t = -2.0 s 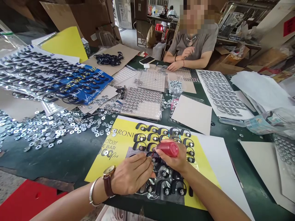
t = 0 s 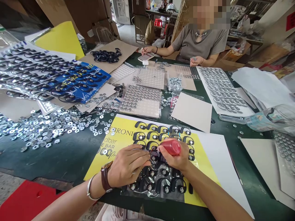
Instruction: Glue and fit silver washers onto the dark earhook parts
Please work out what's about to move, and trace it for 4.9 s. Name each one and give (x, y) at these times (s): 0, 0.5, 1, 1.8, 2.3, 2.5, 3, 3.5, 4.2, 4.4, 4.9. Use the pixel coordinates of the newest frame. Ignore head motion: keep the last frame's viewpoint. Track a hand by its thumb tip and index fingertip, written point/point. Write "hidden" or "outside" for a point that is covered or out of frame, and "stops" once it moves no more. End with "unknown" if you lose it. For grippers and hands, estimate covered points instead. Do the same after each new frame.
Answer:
red glue squeeze bottle: (171, 147) (169, 147) (168, 147) (182, 138) (172, 126) (169, 128) (165, 131) stops
thin yellow pick tool: (147, 150) (144, 147) (142, 147) (142, 148) (144, 144) (146, 141) (147, 141) (148, 140) (148, 139) (148, 138) (146, 136)
left hand: (148, 161)/(153, 159) (145, 152)/(149, 152) (143, 147)/(148, 147) (144, 151)/(147, 153) (148, 157)/(153, 153) (151, 154)/(154, 149) (152, 153)/(155, 149) (149, 153)/(154, 149) (149, 151)/(154, 147) (149, 148)/(154, 145) (146, 139)/(151, 139)
right hand: (160, 147)/(163, 145) (159, 148)/(162, 145) (159, 148)/(162, 144) (175, 139)/(172, 136) (163, 127)/(164, 128) (161, 129)/(162, 128) (157, 133)/(159, 131) (160, 130)/(161, 131) (161, 129)/(161, 133) (161, 130)/(162, 132) (159, 132)/(161, 131)

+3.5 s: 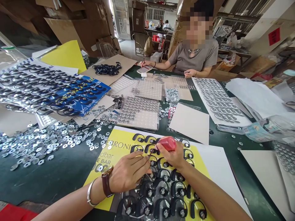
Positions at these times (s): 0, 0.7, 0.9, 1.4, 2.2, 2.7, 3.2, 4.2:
red glue squeeze bottle: (166, 144) (167, 144) (167, 145) (165, 146) (175, 138) (168, 134) (164, 136) (166, 137)
thin yellow pick tool: (146, 156) (146, 154) (146, 154) (144, 152) (145, 152) (146, 144) stops
left hand: (147, 170)/(152, 165) (147, 168)/(152, 164) (147, 166)/(152, 162) (143, 155)/(149, 155) (146, 162)/(150, 161) (146, 156)/(151, 151) (148, 158)/(152, 153) (146, 156)/(152, 152)
right hand: (158, 144)/(159, 145) (159, 144)/(160, 147) (159, 144)/(161, 146) (157, 146)/(159, 146) (171, 139)/(169, 141) (160, 132)/(161, 132) (155, 137)/(157, 135) (158, 137)/(159, 135)

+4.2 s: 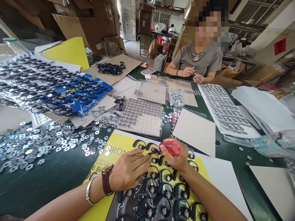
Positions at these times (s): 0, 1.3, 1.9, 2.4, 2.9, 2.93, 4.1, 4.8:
red glue squeeze bottle: (171, 147) (167, 150) (183, 142) (192, 148) (185, 147) (185, 147) (188, 148) (187, 149)
thin yellow pick tool: (147, 155) (147, 149) (147, 150) (161, 157) (163, 156) (163, 156) (167, 155) (166, 152)
left hand: (148, 169)/(155, 164) (147, 152)/(150, 155) (150, 154)/(152, 157) (167, 175)/(171, 168) (171, 174)/(172, 167) (171, 174)/(172, 167) (168, 171)/(173, 168) (165, 160)/(171, 161)
right hand: (162, 146)/(164, 144) (157, 151)/(160, 147) (178, 137)/(172, 139) (181, 144)/(181, 143) (175, 147)/(177, 144) (175, 147)/(177, 145) (178, 146)/(179, 145) (176, 147)/(177, 147)

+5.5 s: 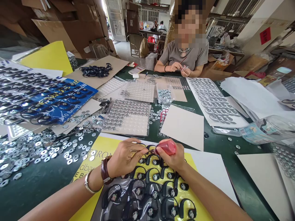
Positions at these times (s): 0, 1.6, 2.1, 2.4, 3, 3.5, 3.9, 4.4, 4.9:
red glue squeeze bottle: (167, 148) hidden (269, 212) stops
square pale cardboard sheet: (183, 126) (183, 126) (183, 126) (183, 126) (183, 126) (183, 126) (183, 126) (186, 120) (189, 120)
thin yellow pick tool: (145, 147) (149, 146) (149, 147) (152, 146) (156, 144) (153, 142) hidden hidden hidden
left hand: (145, 151)/(148, 154) (145, 148)/(149, 149) (148, 151)/(152, 150) (150, 149)/(154, 150) (158, 149)/(156, 151) (155, 145)/(157, 146) (155, 154)/(155, 152) (156, 154)/(155, 150) (155, 152)/(155, 150)
right hand: (158, 147)/(160, 147) (264, 200)/(256, 207) (194, 203)/(186, 191) (169, 193)/(163, 182) (180, 199)/(173, 189) outside (204, 183)/(197, 171) (207, 143)/(202, 134) (202, 141)/(197, 126)

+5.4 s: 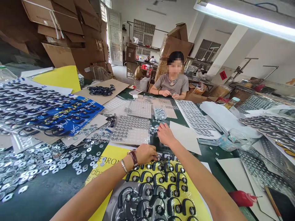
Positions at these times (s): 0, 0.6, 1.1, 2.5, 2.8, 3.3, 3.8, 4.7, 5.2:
red cloth rag: (163, 128) (165, 128) (170, 150) (163, 158) (173, 161) (181, 205) outside outside outside
thin yellow pick tool: hidden hidden hidden hidden hidden (161, 195) (160, 206) hidden hidden
left hand: (157, 160)/(157, 159) (158, 158)/(158, 158) (159, 157)/(158, 158) (158, 158)/(157, 158) (156, 157)/(157, 157) (167, 200)/(165, 189) (163, 208)/(167, 208) outside/(170, 219) outside/(168, 220)
right hand: (158, 136)/(157, 134) (169, 126)/(167, 127) (172, 147)/(171, 147) (163, 161)/(159, 157) (169, 158)/(166, 150) (182, 199)/(177, 176) outside/(175, 208) outside outside

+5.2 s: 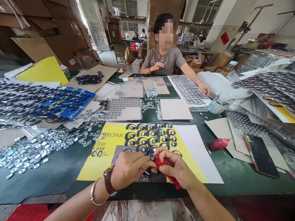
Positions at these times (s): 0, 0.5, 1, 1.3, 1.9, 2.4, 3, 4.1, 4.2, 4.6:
red glue squeeze bottle: (219, 144) (219, 144) (219, 144) (219, 144) (219, 144) (219, 144) (219, 144) (222, 140) (222, 140) (186, 131)
red cloth rag: (165, 167) (172, 151) (158, 129) (153, 126) (155, 128) (164, 122) (197, 132) (197, 132) (197, 132) hidden
thin yellow pick tool: hidden (140, 144) hidden hidden hidden hidden hidden (128, 124) (126, 127) hidden
left hand: (151, 164)/(150, 162) (140, 145)/(141, 143) (140, 126)/(145, 125) (137, 125)/(142, 124) (137, 124)/(141, 123) (137, 125)/(142, 123) (138, 132)/(142, 134) (128, 129)/(133, 126) (126, 132)/(131, 129) (106, 158)/(116, 148)
right hand: (161, 168)/(164, 166) (163, 149)/(165, 140) (151, 131)/(149, 122) (147, 130)/(149, 127) (149, 129)/(151, 128) (151, 121)/(154, 121) (148, 125)/(151, 127) (208, 140)/(206, 141) (209, 139)/(207, 141) (192, 129)/(184, 126)

